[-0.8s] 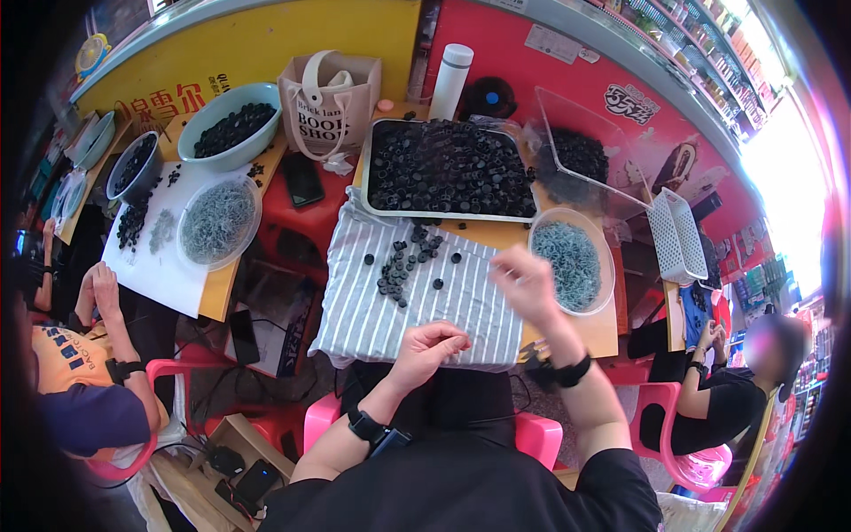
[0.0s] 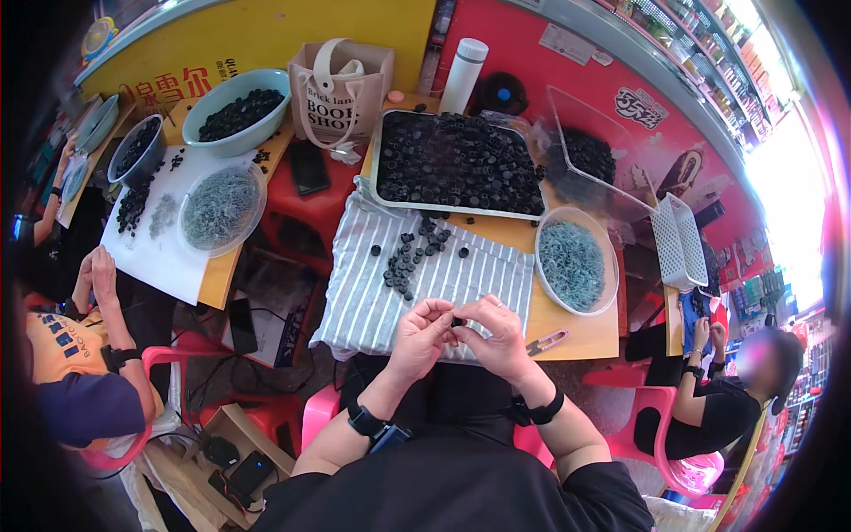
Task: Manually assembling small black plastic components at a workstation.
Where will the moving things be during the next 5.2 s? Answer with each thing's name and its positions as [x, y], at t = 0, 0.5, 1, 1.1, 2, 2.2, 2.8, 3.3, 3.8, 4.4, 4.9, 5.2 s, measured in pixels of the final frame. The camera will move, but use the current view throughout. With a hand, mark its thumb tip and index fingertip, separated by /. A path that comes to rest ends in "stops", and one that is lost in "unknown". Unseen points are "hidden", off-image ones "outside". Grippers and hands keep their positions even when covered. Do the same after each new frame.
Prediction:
black round plastic shell: [457, 321] [457, 321] [457, 321] [456, 321] [422, 304] [428, 306] [441, 310] [457, 310] stops
small black plastic insert: hidden hidden hidden hidden hidden hidden [491, 306] [491, 306] [490, 307] [478, 313] [465, 318] hidden
left hand: [445, 315]/[450, 306] [447, 322]/[450, 315] [448, 323]/[450, 316] [448, 323]/[449, 315] [415, 311]/[417, 297] [417, 311]/[419, 297] [431, 314]/[434, 301] [447, 314]/[453, 301] unknown
right hand: [459, 329]/[458, 316] [447, 254]/[444, 235] [472, 287]/[464, 279] [477, 297]/[468, 288] [478, 304]/[481, 299] [457, 315]/[458, 306] [507, 300]/[507, 297] [500, 303]/[500, 302] [492, 314]/[491, 305] [494, 312]/[492, 304] [464, 325]/[471, 315] [462, 326]/[469, 317]

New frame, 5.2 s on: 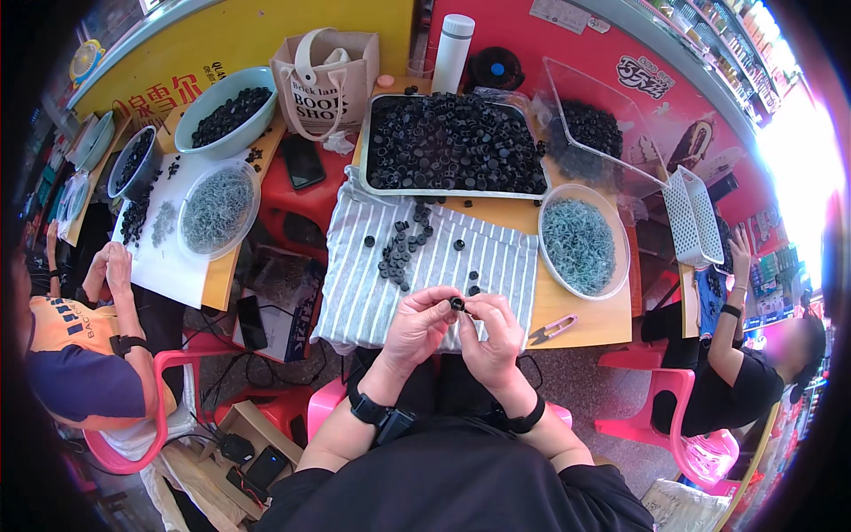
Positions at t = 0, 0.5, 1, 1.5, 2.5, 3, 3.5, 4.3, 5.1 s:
black round plastic shell: [456, 303] [457, 305] [456, 305] [456, 305] [453, 306] [452, 306] [452, 305] [454, 298] [628, 127]
right hand: [462, 315]/[467, 307] [462, 314]/[467, 306] [461, 316]/[465, 313] [462, 315]/[464, 311] [454, 317]/[460, 314] [448, 314]/[456, 313] [445, 313]/[462, 312] [453, 307]/[463, 311] [618, 145]/[627, 134]

